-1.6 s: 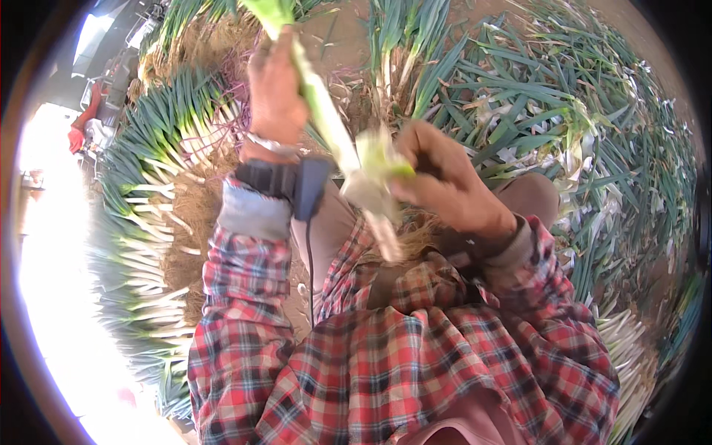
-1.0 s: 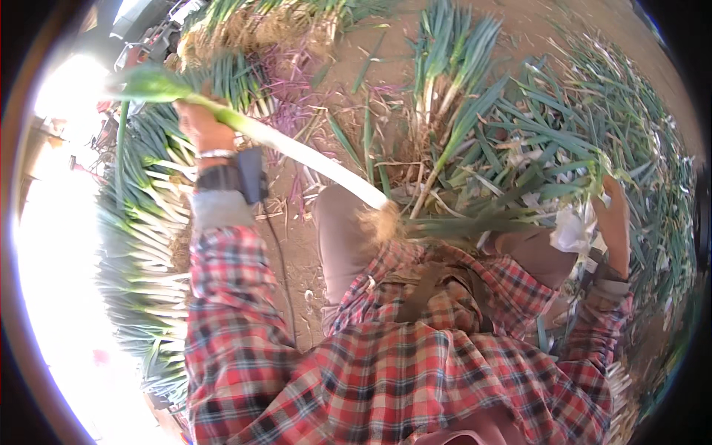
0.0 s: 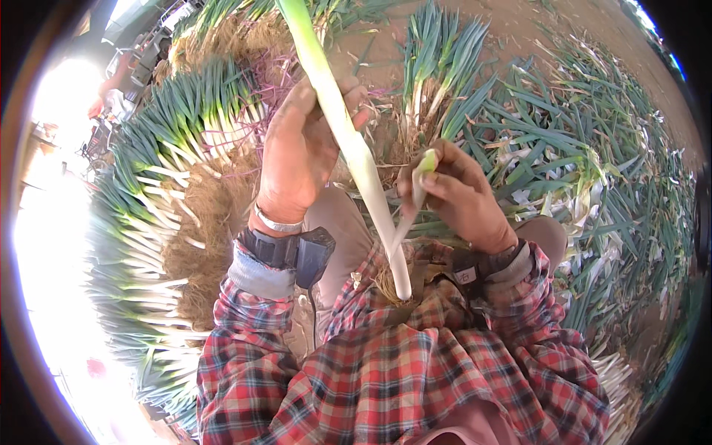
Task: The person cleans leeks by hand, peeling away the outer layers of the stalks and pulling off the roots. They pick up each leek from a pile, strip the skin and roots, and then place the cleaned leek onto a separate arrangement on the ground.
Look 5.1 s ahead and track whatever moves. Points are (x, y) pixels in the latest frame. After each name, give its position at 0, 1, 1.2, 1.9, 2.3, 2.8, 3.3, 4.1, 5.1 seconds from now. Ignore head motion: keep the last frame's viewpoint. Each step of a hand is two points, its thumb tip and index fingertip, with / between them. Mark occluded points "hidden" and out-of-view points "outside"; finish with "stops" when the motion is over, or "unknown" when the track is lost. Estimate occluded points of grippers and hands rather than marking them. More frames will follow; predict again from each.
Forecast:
thick leek with bushy roots: (339, 122) (315, 157) (282, 149) (289, 145) (259, 140) (224, 180) (244, 185) (283, 170) (293, 151)
left hand: (307, 82)/(329, 72) (267, 77)/(289, 73) (209, 78)/(230, 74) (234, 90)/(246, 82) (202, 104)/(205, 83) (181, 164)/(183, 146) (218, 176)/(204, 158) (257, 163)/(244, 133) (240, 104)/(254, 83)
right hand: (424, 181)/(421, 166) (425, 215)/(426, 206) (415, 253)/(414, 237) (354, 226)/(347, 197) (383, 247)/(383, 242) (342, 230)/(338, 203) (315, 215)/(317, 210) (356, 206)/(356, 194) (361, 222)/(369, 210)

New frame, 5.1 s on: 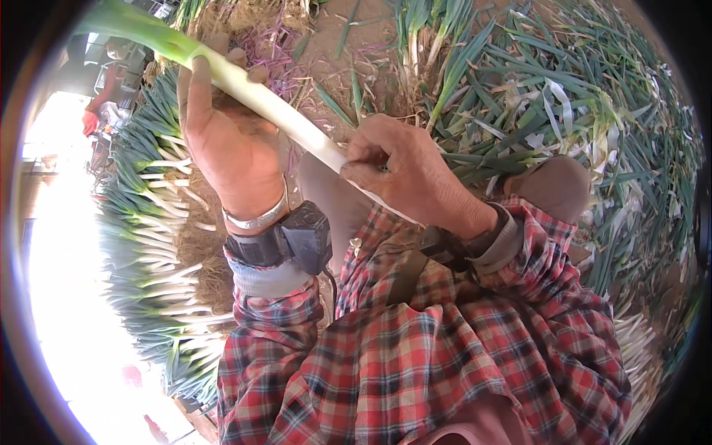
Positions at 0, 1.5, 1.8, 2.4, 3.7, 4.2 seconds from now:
thick leek with bushy roots: (261, 100) (211, 155) (203, 180) (196, 310) hidden hidden
left hand: (197, 65)/(211, 43) (132, 124)/(134, 108) (155, 166)/(150, 167) (170, 333)/(165, 319) (266, 278)/(269, 281) (313, 89)/(319, 89)
right hand: (354, 169)/(361, 155) (410, 208)/(412, 207) (450, 166)/(444, 142) (323, 262)/(320, 246) (390, 94)/(387, 91) (435, 118)/(437, 123)

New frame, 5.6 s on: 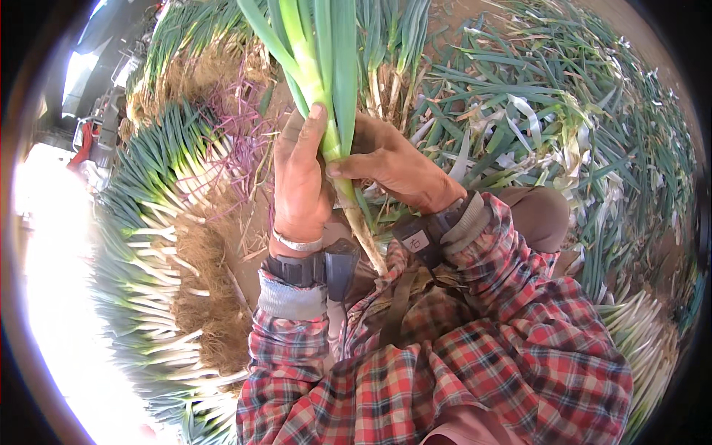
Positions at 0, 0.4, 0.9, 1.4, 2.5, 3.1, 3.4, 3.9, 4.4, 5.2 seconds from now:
slender leek with small roots: (330, 145) (331, 137) (384, 120) (350, 134) (292, 141) (291, 180) (233, 189) (218, 207) (238, 231) (219, 238)
left hand: (312, 104)/(334, 98) (308, 94)/(325, 88) (333, 59)/(363, 50) (327, 80)/(322, 68) (259, 66)/(258, 66) (256, 90)/(260, 81) (177, 112)/(186, 110) (135, 141)/(151, 126) (133, 178)/(152, 160) (106, 205)/(121, 204)
right hand: (333, 168)/(318, 138) (379, 189)/(372, 163) (396, 142)/(401, 101) (365, 160)/(374, 156) (335, 167)/(342, 159) (336, 191)/(341, 175) (437, 239)/(436, 230) (339, 232)/(334, 211) (335, 233)/(338, 225) (421, 185)/(416, 191)

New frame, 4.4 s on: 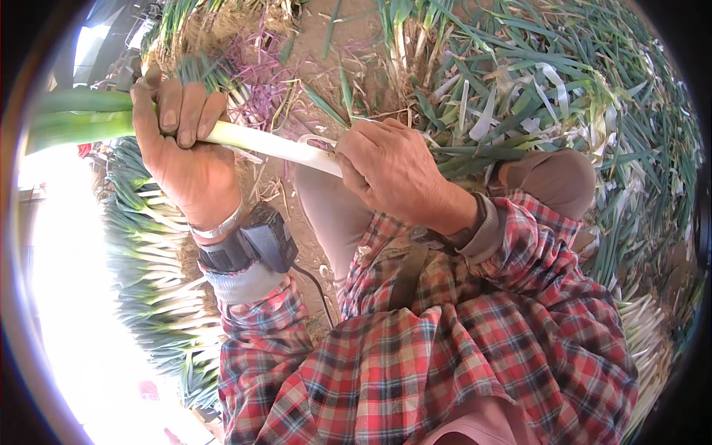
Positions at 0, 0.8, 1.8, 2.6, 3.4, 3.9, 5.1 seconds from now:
slender leek with small roots: (239, 136) (219, 154) (213, 151) (222, 147) (216, 156) (211, 162) (231, 176)
left hand: (138, 89)/(159, 71) (109, 129)/(124, 126) (102, 114)/(108, 115) (122, 105)/(133, 101) (121, 154)/(125, 168) (109, 149)/(115, 157) (115, 174)/(127, 184)
right hand: (348, 162)/(352, 152) (443, 123)/(438, 129) (466, 169)/(475, 166) (396, 181)/(399, 166) (447, 151)/(440, 147) (412, 168)/(427, 148) (399, 187)/(395, 174)

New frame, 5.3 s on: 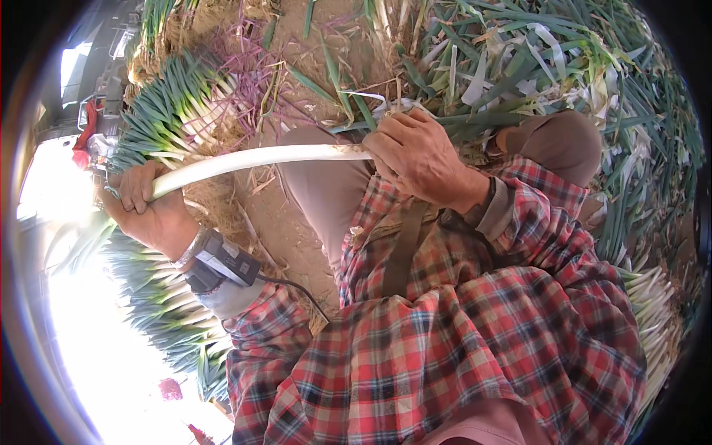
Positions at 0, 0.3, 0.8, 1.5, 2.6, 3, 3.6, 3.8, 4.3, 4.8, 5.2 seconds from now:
slender leek with small roots: (206, 168) (211, 171) (213, 173) (219, 179) (224, 185) (225, 186) (233, 191) (229, 194) (224, 193) (227, 206) (221, 214)
left hand: (100, 188)/(112, 194) (106, 192)/(119, 191) (116, 187)/(130, 186) (128, 191)/(146, 194) (132, 198)/(149, 200) (135, 199)/(152, 203) (129, 213)/(156, 231) (128, 220)/(147, 223) (130, 222)/(150, 224) (130, 238)/(149, 243) (129, 251)/(151, 253)
right hand: (380, 156)/(375, 145) (378, 155)/(377, 145) (367, 155)/(368, 147) (355, 159)/(359, 155) (347, 164)/(355, 160) (354, 157)/(356, 155) (378, 152)/(382, 144) (375, 154)/(380, 148) (289, 190)/(280, 135) (427, 150)/(432, 135) (346, 166)/(349, 161)

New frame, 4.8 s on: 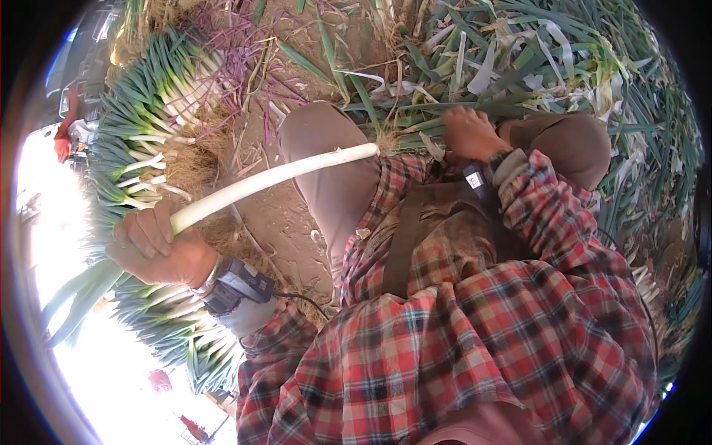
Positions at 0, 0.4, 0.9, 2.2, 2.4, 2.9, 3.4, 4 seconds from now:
slender leek with small roots: (211, 204) (206, 215) (185, 204) hidden hidden hidden hidden hidden
left hand: (108, 248)/(129, 253) (109, 263)/(131, 264) (134, 207)/(146, 199) (245, 375)/(242, 373) (231, 322)/(229, 320) unknown
right hand: (426, 139)/(431, 123) (343, 156)/(347, 151) (327, 172)/(309, 143) (291, 156)/(283, 140) (319, 134)/(319, 117) (435, 100)/(434, 86) (431, 89)/(431, 85) (421, 39)/(422, 49)

